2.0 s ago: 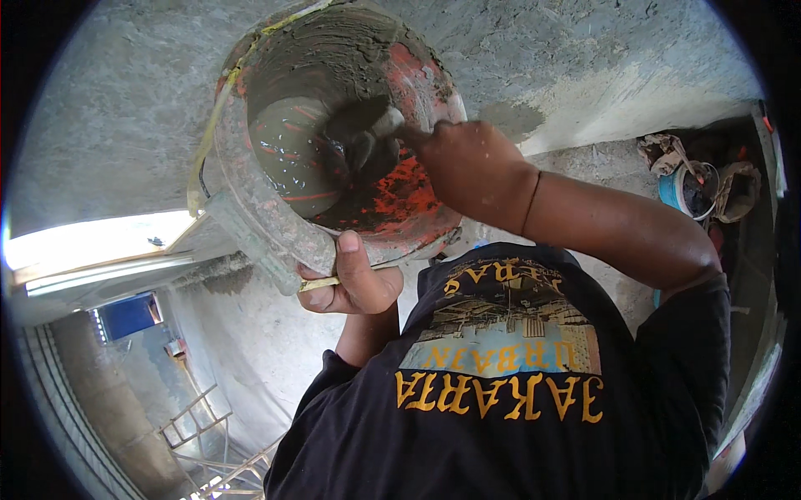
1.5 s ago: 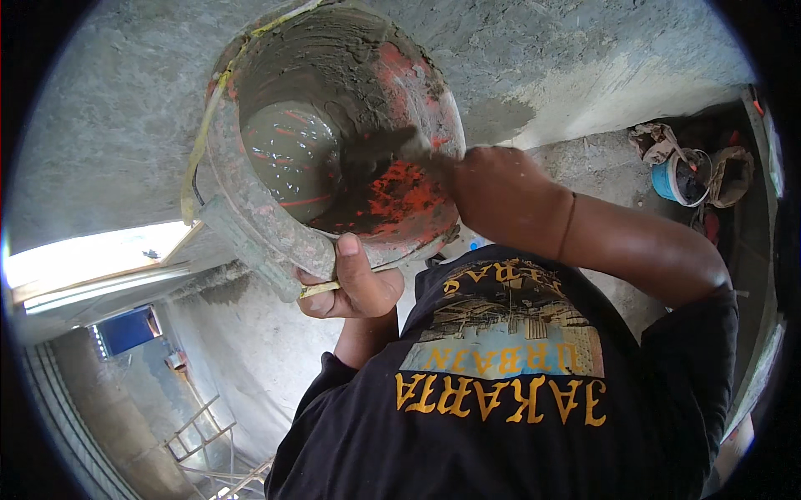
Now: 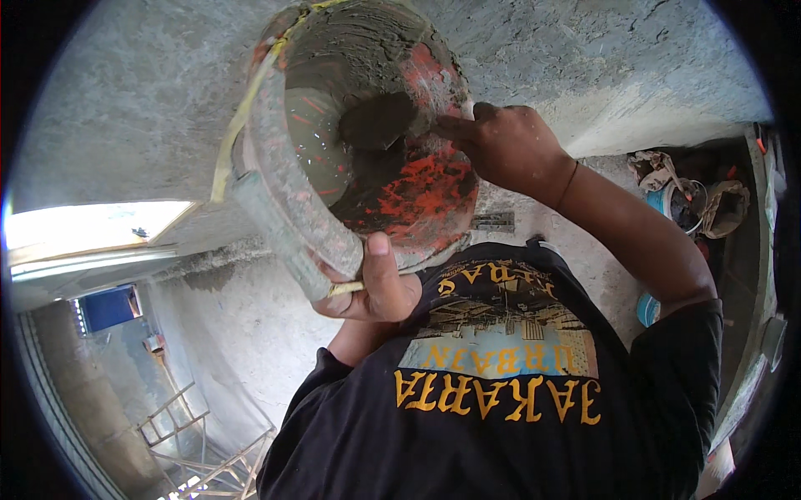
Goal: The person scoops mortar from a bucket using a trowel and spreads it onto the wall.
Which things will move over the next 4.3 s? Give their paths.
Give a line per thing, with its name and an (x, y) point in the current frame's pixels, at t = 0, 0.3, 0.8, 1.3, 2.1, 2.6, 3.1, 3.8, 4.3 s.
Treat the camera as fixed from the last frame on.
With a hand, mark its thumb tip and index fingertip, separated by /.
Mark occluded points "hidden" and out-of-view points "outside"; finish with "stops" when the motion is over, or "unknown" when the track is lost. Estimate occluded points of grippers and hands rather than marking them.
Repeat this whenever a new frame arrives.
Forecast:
orange mortar-coated bucket: (350, 144) (365, 143) (383, 204) (467, 233) (481, 248) (486, 254) stops
pointed mortar trowel: (403, 120) (389, 94) (453, 152) (526, 222) (534, 190) (536, 161) (546, 155) (533, 161) (534, 167)
left hand: (376, 237)/(338, 238) (363, 224)/(353, 203) (325, 268)/(317, 236) (425, 247)/(423, 254) (451, 259)/(450, 262) (455, 264)/(452, 271) (456, 263)/(455, 270) (461, 264)/(458, 269) (464, 265)/(462, 270)
right hand: (465, 146)/(442, 125) (457, 117)/(434, 98) (508, 181)/(510, 149) (546, 244)/(549, 228) (551, 204)/(552, 192) (553, 177)/(555, 173) (563, 172)/(564, 169) (550, 177)/(553, 168) (549, 181)/(553, 180)

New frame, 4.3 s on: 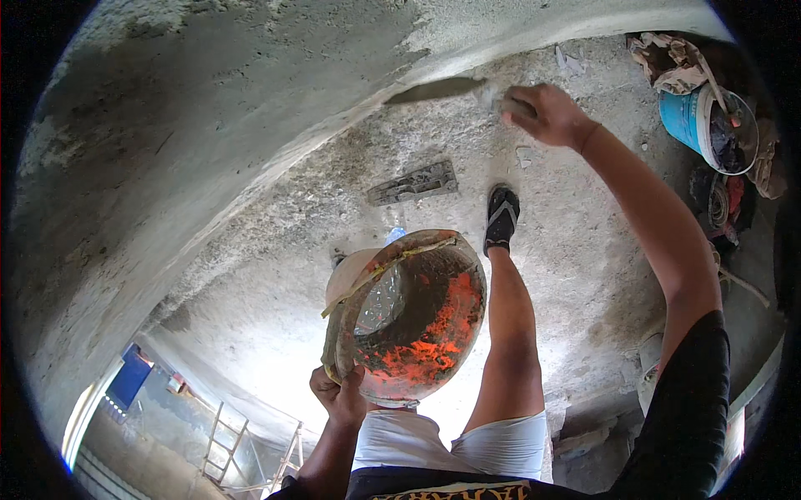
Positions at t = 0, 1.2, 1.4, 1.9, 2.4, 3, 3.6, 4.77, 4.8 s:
orange mortar-coated bucket: (404, 317) (393, 353) (355, 440) hidden hidden hidden hidden hidden hidden
pointed mortar trowel: (466, 91) (604, 191) (698, 397) hidden hidden hidden outside hidden hidden
left hand: (356, 368)/(354, 381) (331, 396)/(332, 409) (289, 467)/(293, 477) outside unknown
right hand: (506, 117)/(513, 108) (635, 304)/(637, 261) (640, 456)/(637, 427) unknown

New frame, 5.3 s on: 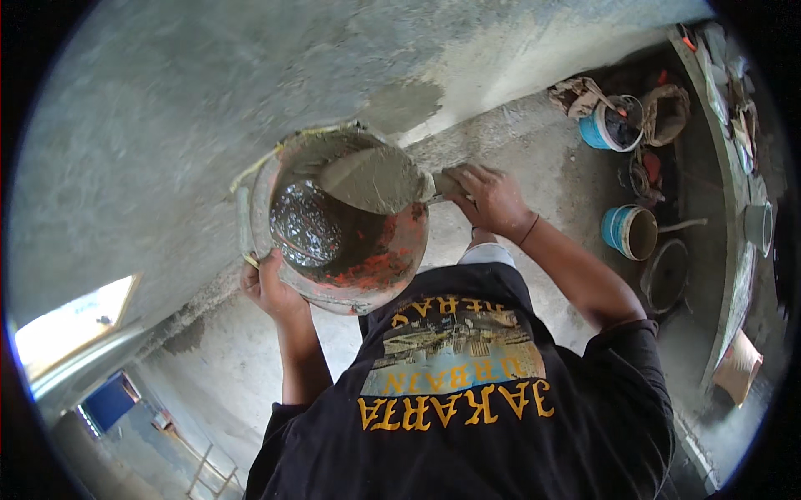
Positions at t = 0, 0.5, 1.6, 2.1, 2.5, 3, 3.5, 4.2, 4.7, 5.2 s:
orange mortar-coated bucket: (338, 220) (407, 214) (430, 238) (426, 236) (429, 235) stops
pointed mortar trowel: (403, 182) (471, 176) (451, 127) (457, 110) (447, 143) (441, 132) (457, 140) (457, 93) (451, 126) (467, 114)
left hand: (271, 254)/(271, 242) (368, 238)/(368, 237) (404, 261)/(400, 262) (401, 258)/(399, 258) (405, 258)/(403, 256) (407, 256)/(410, 257) (412, 263)/(409, 262) stops
right hand: (451, 196)/(450, 171) (498, 187)/(499, 171) (476, 133)/(475, 128) (482, 120)/(485, 121) (469, 151)/(470, 141) (464, 137)/(464, 126) (472, 151)/(478, 146) (485, 110)/(485, 97) (472, 139)/(476, 132) (478, 133)/(481, 127)

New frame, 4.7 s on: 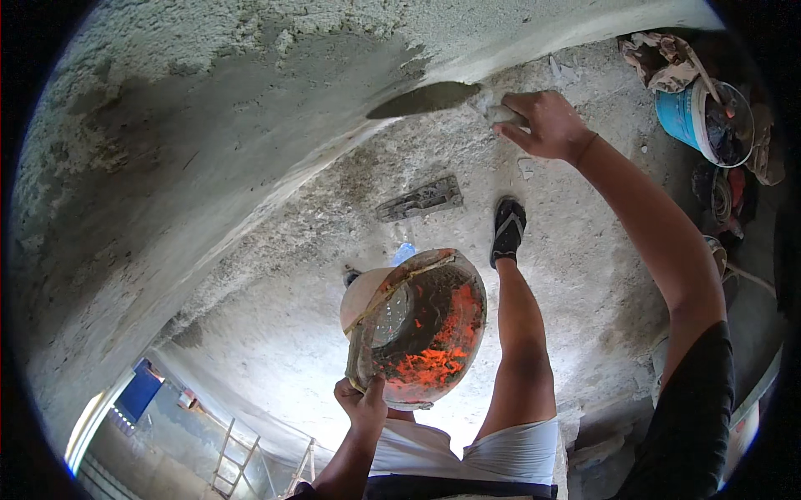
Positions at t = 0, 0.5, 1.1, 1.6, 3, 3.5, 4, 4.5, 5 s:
orange mortar-coated bucket: (416, 327) (418, 329) (414, 349) outside hidden hidden hidden hidden hidden
pointed mortar trowel: (456, 99) (494, 76) (566, 17) outside hidden outside hidden hidden hidden
left hand: (381, 376)/(378, 378) (382, 379)/(378, 375) (370, 379)/(373, 387) outside unknown
right hand: (502, 131)/(511, 113) (521, 129)/(526, 109) (646, 116)/(645, 105) outside unknown

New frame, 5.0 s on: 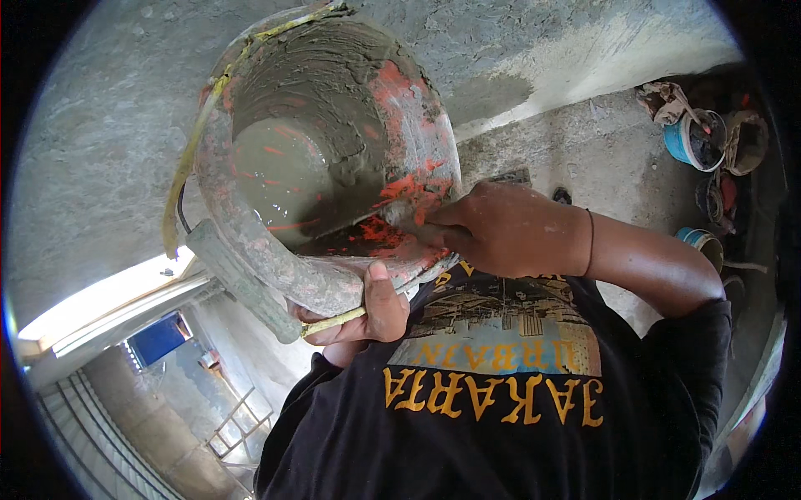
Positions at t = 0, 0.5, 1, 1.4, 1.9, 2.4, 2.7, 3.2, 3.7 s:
orange mortar-coated bucket: (325, 160) (336, 163) (342, 166) (332, 163) (323, 224) (407, 214) (421, 220) (437, 233) (441, 235)
pointed mortar trowel: (378, 219) (391, 171) (383, 148) (355, 102) (398, 111) (496, 182) (495, 153) (490, 120) (488, 84)
left hand: (360, 268)/(297, 264) (373, 268)/(317, 276) (392, 263)/(391, 269) (347, 254)/(314, 225) (270, 291)/(235, 252) (353, 243)/(351, 219) (380, 248)/(379, 237) (409, 263)/(406, 258) (415, 264)/(413, 262)
right hand: (451, 239)/(428, 221) (454, 204)/(431, 184) (453, 171)/(438, 146) (428, 111)/(403, 89) (475, 143)/(481, 102) (521, 213)/(537, 199) (522, 177)/(533, 162) (521, 135)/(527, 122) (525, 108)/(542, 109)

